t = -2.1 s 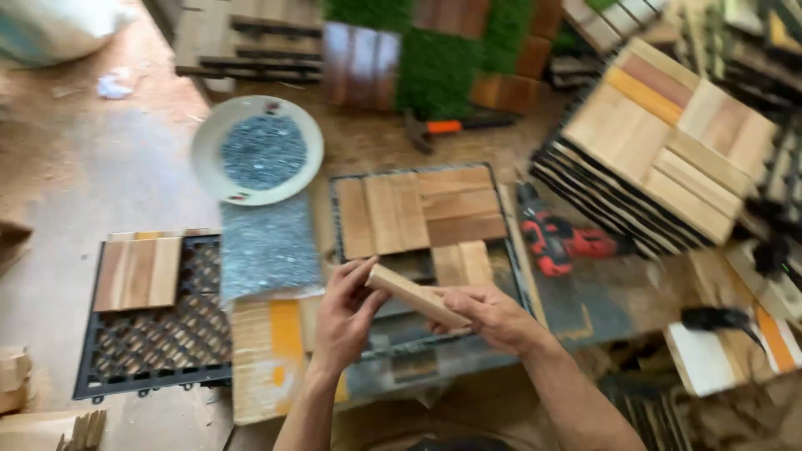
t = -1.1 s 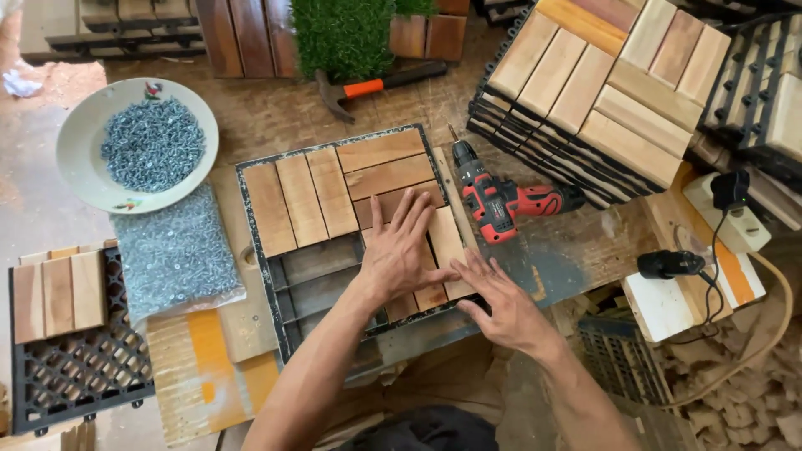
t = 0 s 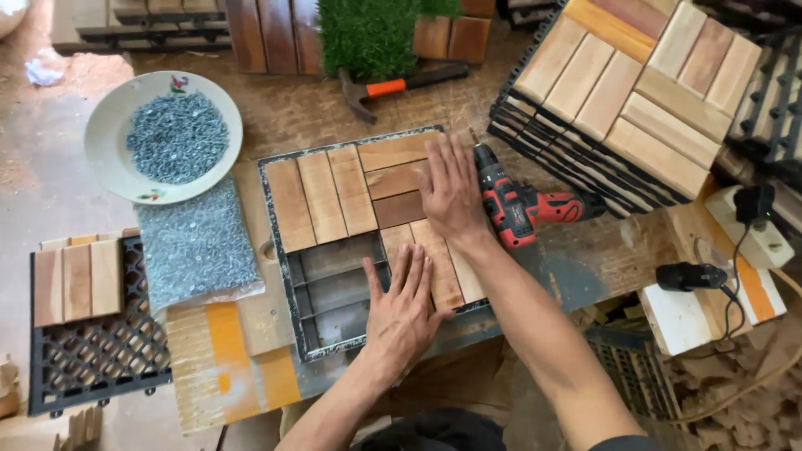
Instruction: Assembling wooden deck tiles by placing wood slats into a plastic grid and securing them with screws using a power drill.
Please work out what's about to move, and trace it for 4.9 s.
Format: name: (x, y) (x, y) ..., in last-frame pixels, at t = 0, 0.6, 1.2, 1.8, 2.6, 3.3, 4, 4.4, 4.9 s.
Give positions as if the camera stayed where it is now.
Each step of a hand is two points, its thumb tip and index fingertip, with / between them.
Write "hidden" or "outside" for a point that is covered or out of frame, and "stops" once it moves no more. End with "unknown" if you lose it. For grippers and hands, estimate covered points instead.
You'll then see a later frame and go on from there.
light orange wood slat: (437, 266) (436, 278) (402, 247) (315, 263) (329, 259) (322, 264) stops
left hand: (456, 313)/(430, 259) (450, 313)/(415, 254) (389, 301)/(363, 271) (295, 289)/(274, 272) (327, 279)/(301, 247) (323, 275)/(304, 245) (67, 363)/(51, 358) (127, 306)/(113, 321) (133, 291)/(103, 300)
right hand: (413, 171)/(427, 142) (405, 242)/(414, 218) (398, 247)/(393, 227) (350, 272)/(338, 234) (350, 266)/(343, 239) (287, 195)/(282, 164) (88, 286)/(62, 265) (95, 265)/(74, 237) (133, 281)/(120, 261)

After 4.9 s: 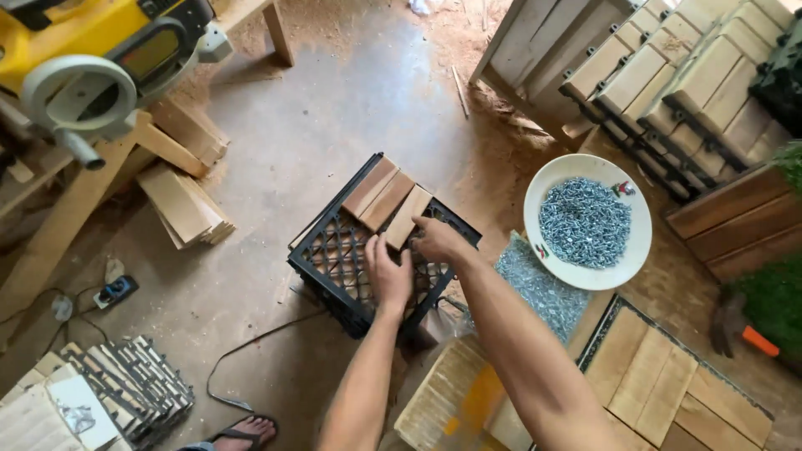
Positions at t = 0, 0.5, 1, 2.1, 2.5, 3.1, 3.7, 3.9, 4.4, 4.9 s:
light tan wood slat: (407, 217) (404, 237) (511, 351) outside outside stops
streaked brown wood slat: (387, 200) (387, 200) (387, 200) (387, 200) (387, 200) (387, 200) (390, 211) (394, 224) outside outside
left hand: (407, 252)/(382, 234) (402, 257)/(385, 247) (468, 332)/(466, 319) outside outside (385, 268)/(373, 255) (390, 242)/(364, 228) (387, 252)/(365, 239) outside/(525, 419) outside
right hand: (413, 244)/(410, 217) (425, 248)/(411, 207) (545, 382)/(547, 340) outside outside (415, 254)/(422, 215) (406, 209)/(405, 179) (421, 222)/(413, 193) outside outside

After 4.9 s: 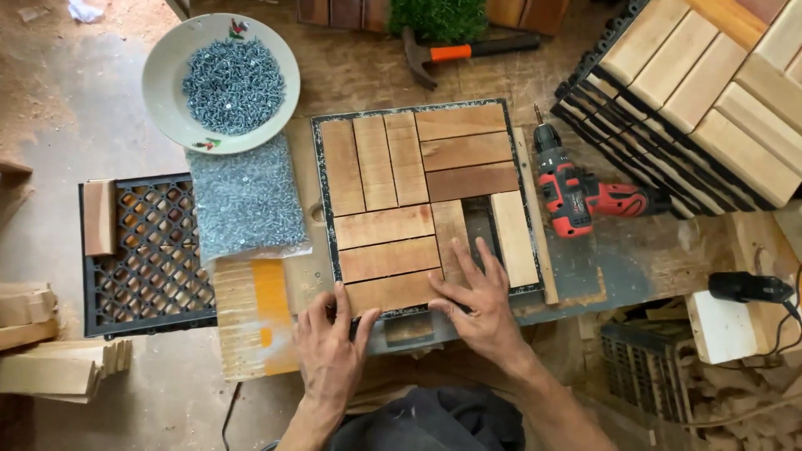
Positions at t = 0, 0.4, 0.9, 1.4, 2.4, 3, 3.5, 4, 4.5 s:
streaked brown wood slat: (393, 292) (412, 284) stops
reddish brown wood slat: (99, 217) (99, 217) (99, 217) (103, 216) (324, 212) (487, 232) stops
left hand: (378, 314)/(340, 283) (380, 309)/(341, 283) (162, 281)/(133, 279) (127, 239)/(84, 238) (283, 226)/(262, 199) (486, 210)/(481, 195) (503, 245)/(483, 190) (472, 293)/(416, 203) (447, 315)/(410, 208)
right hand: (434, 304)/(429, 276) (418, 305)/(420, 271) (184, 279)/(151, 260) (140, 223)/(99, 201) (347, 228)/(324, 187) (476, 272)/(494, 244) (497, 245)/(507, 217) (477, 218)/(498, 179) (426, 284)/(429, 202)

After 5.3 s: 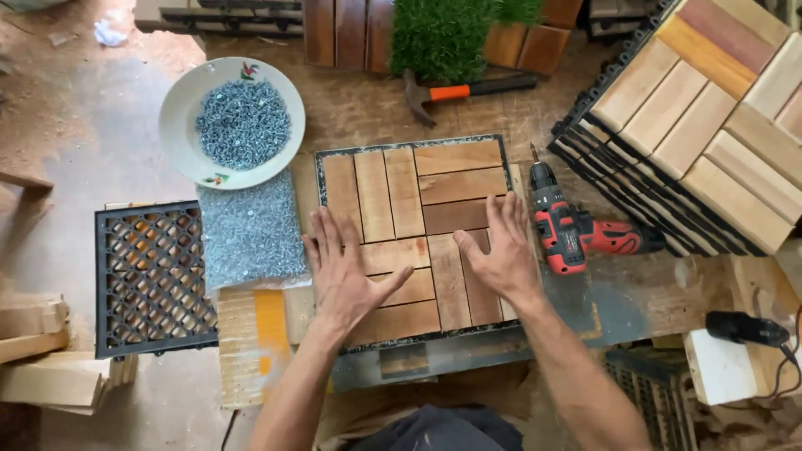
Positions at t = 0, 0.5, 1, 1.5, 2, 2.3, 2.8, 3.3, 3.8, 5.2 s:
black plastic grid: (160, 278) (160, 278) (160, 278) (160, 278) (160, 278) (160, 278) (144, 282) outside (194, 247) (430, 259)
left hand: (413, 276)/(343, 209) (461, 246)/(444, 178) (389, 281)/(348, 243) (421, 340)/(372, 279) (234, 388)/(219, 376) (197, 397)/(196, 390) (194, 333)/(207, 331) (113, 367)/(130, 351) (182, 357)/(152, 341) (362, 239)/(329, 218)
right hand: (455, 240)/(492, 197) (450, 194)/(484, 154) (390, 283)/(389, 243) (427, 344)/(426, 294) (427, 341)/(423, 295) (265, 389)/(243, 356) (219, 369)/(185, 323) (73, 307)/(7, 299) (332, 339)/(311, 282) (526, 322)/(536, 300)

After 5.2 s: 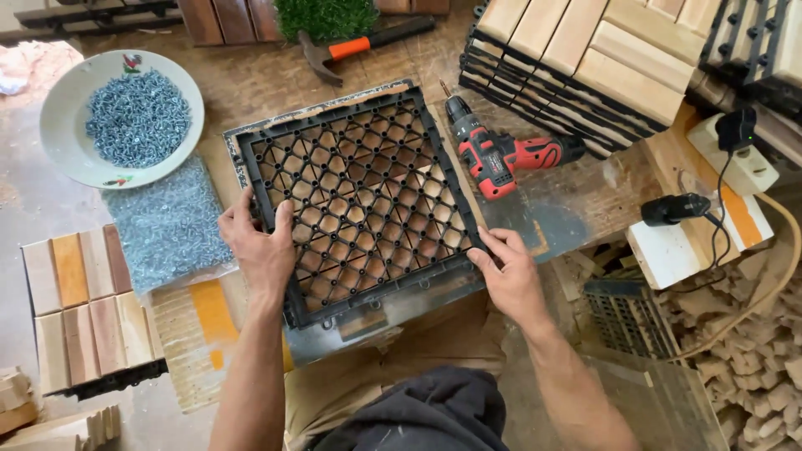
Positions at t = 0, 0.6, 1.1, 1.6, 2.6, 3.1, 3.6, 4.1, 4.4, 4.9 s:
black plastic grid: (360, 207) (349, 196) (347, 197) (345, 195) (341, 201) (346, 196) (346, 195) (356, 196) stops
left hand: (288, 203)/(248, 189) (269, 198)/(239, 180) (254, 202)/(255, 180) (253, 200)/(250, 177) (323, 162)/(274, 137) (298, 112)/(293, 117) (304, 104)/(290, 108) (300, 97)/(291, 106) (302, 99)/(293, 107) (306, 103)/(293, 108)
right hand: (472, 250)/(478, 228) (462, 237)/(471, 216) (462, 239)/(464, 200) (362, 266)/(357, 213) (333, 126)/(329, 94) (329, 121)/(331, 99) (317, 96)/(323, 93) (347, 73)/(349, 70) (380, 83)/(377, 80) (386, 86)/(385, 65)

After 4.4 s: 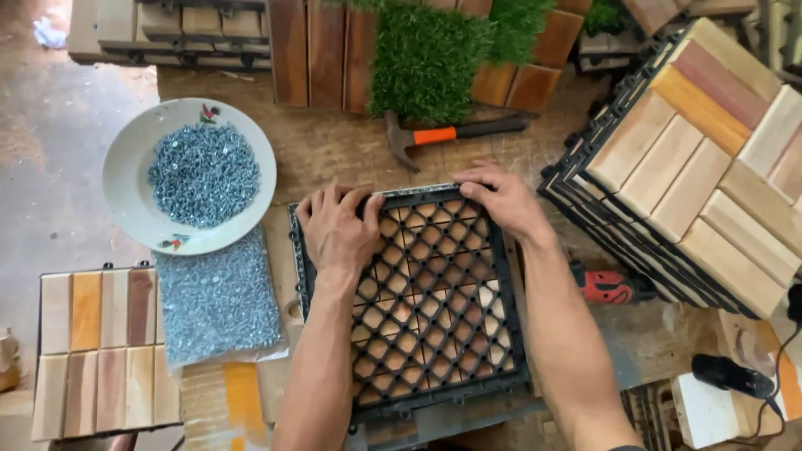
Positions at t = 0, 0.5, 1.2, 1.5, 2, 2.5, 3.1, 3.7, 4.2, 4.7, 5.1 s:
red and black cordless drill: (591, 284) (591, 284) (591, 284) (591, 284) (591, 284) (591, 284) (556, 288) (439, 317) (329, 335) (413, 354) (427, 368)
small silver screws: hidden hidden hidden hidden hidden hidden hidden hidden (167, 201) (171, 205) (198, 202)
left hand: (381, 193)/(368, 194) (383, 195)/(367, 194) (396, 282)/(356, 243) (402, 335)/(351, 291) (398, 333)/(348, 291) (212, 221)/(178, 197) (219, 216)/(209, 200) (236, 208)/(222, 187) (163, 199)/(171, 189) (160, 193)/(166, 190) (217, 198)/(200, 186)
right hand: (464, 188)/(460, 180) (471, 195)/(474, 171) (450, 333)/(465, 283) (453, 337)/(467, 285) (403, 348)/(411, 296) (607, 324)/(575, 270) (582, 317)/(558, 256) (435, 357)/(441, 288) (336, 370)/(323, 301) (382, 400)/(417, 300) (399, 409)/(425, 315)

